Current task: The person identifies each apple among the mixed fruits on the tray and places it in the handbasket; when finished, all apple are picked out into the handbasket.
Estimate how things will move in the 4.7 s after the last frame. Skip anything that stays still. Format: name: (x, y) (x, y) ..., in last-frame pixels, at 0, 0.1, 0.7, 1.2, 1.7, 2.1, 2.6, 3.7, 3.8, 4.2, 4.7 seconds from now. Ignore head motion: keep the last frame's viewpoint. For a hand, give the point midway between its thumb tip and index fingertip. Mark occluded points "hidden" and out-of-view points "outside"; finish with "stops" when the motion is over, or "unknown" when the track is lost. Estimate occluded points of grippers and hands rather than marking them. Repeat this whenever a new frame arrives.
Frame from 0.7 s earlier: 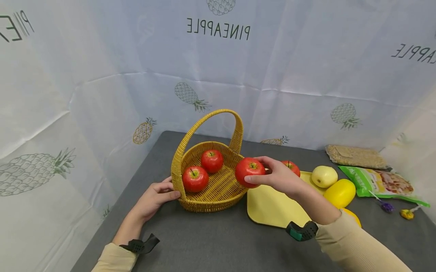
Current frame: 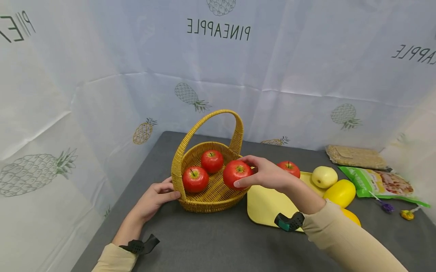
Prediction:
red apple: (237, 175) (235, 176) (226, 183) (219, 186) (214, 190) stops
right hand: (236, 174) (235, 174) (224, 182) (217, 186) (211, 192) (208, 190) (213, 186) (261, 175) (266, 173) (285, 165) (293, 161)

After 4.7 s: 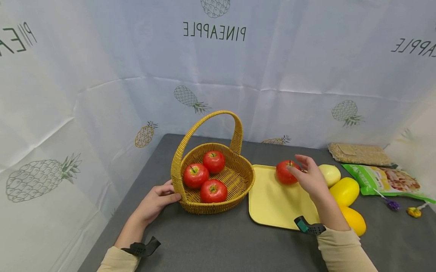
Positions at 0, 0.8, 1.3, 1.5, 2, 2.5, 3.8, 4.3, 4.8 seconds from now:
red apple: (287, 172) (288, 172) (288, 172) (287, 172) (281, 173) (276, 177) (269, 175) (268, 173) (261, 172)

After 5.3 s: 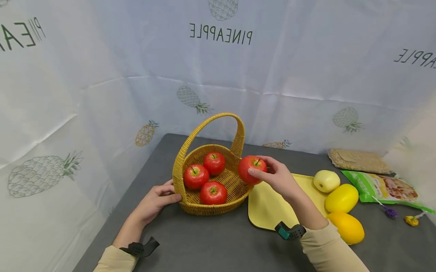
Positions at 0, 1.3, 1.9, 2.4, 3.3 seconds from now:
red apple: (252, 170) (237, 173) (232, 176) stops
right hand: (253, 166) (236, 169) (229, 173) (227, 176) (228, 171)

